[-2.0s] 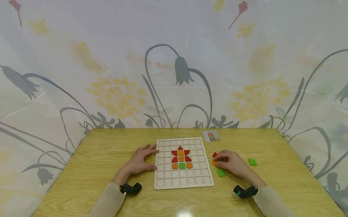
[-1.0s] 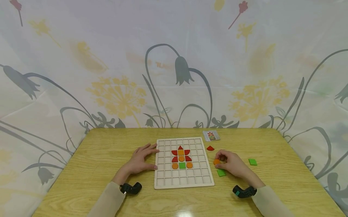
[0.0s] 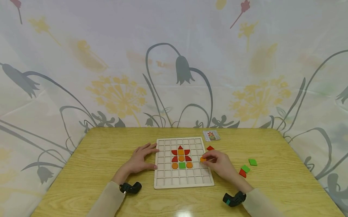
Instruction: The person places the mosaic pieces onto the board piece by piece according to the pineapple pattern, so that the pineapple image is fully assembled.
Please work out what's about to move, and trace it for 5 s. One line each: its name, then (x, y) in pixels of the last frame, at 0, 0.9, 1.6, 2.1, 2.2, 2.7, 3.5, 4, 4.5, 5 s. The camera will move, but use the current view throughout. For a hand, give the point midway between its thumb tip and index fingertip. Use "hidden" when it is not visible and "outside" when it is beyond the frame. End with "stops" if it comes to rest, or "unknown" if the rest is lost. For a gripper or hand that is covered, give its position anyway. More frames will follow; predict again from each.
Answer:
orange round mosaic piece: (203, 160) (184, 175) stops
right hand: (203, 160) (185, 176) (184, 174) (184, 174) (184, 174) (183, 175) (192, 166) (214, 161) (220, 170) (221, 170)

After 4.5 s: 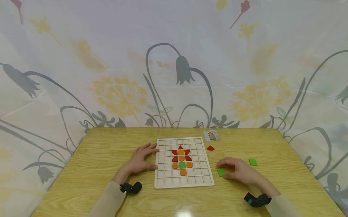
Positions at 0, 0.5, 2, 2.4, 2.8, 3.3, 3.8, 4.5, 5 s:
green square mosaic piece: (221, 172) (221, 172) (206, 167) (195, 171) (191, 173) stops
right hand: (220, 170) (221, 170) (206, 168) (196, 170) (193, 173) (192, 173) (197, 169) (239, 157) (251, 160)

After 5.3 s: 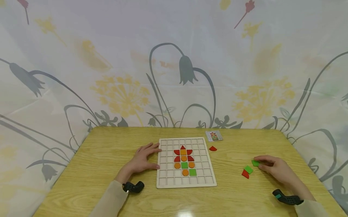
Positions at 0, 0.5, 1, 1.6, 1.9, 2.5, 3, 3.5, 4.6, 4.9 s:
green square mosaic piece: (255, 163) (256, 164) (256, 163) (239, 158) (220, 161) (188, 171) (179, 173) stops
right hand: (255, 162) (255, 163) (255, 162) (240, 157) (222, 162) (190, 172) (181, 174) (180, 174) (184, 171) (193, 165)

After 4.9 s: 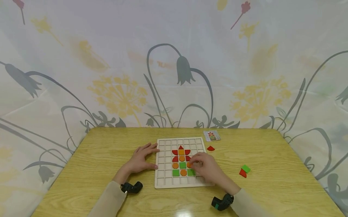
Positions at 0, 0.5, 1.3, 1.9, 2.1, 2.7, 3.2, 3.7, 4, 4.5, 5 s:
green square mosaic piece: (246, 169) (246, 169) (246, 169) (246, 166) (247, 166) (246, 165) (244, 161) (223, 167) (209, 173) (190, 179) (184, 180)
right hand: (191, 165) (225, 157) (246, 165) (245, 165) (245, 165) (245, 163) (242, 161) (222, 167) (208, 174) (191, 180) (186, 182)

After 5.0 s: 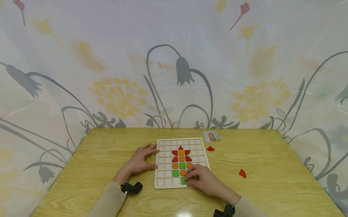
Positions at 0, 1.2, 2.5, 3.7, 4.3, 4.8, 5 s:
red quarter-circle mosaic piece: (243, 174) (243, 174) (243, 174) (242, 172) (244, 170) (238, 164) (231, 164)
right hand: (186, 182) (200, 172) (241, 169) (241, 171) (243, 169) (236, 164) (229, 164)

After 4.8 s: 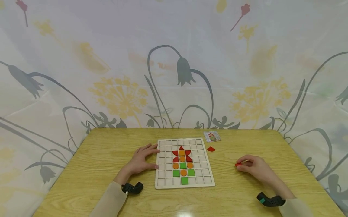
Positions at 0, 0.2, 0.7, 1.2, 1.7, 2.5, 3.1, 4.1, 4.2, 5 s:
red quarter-circle mosaic piece: (238, 165) (232, 165) (208, 170) (194, 180) (192, 181) stops
right hand: (236, 165) (230, 165) (209, 171) (195, 179) (194, 181) (193, 180) (197, 172) (213, 148) (212, 148) (210, 150)

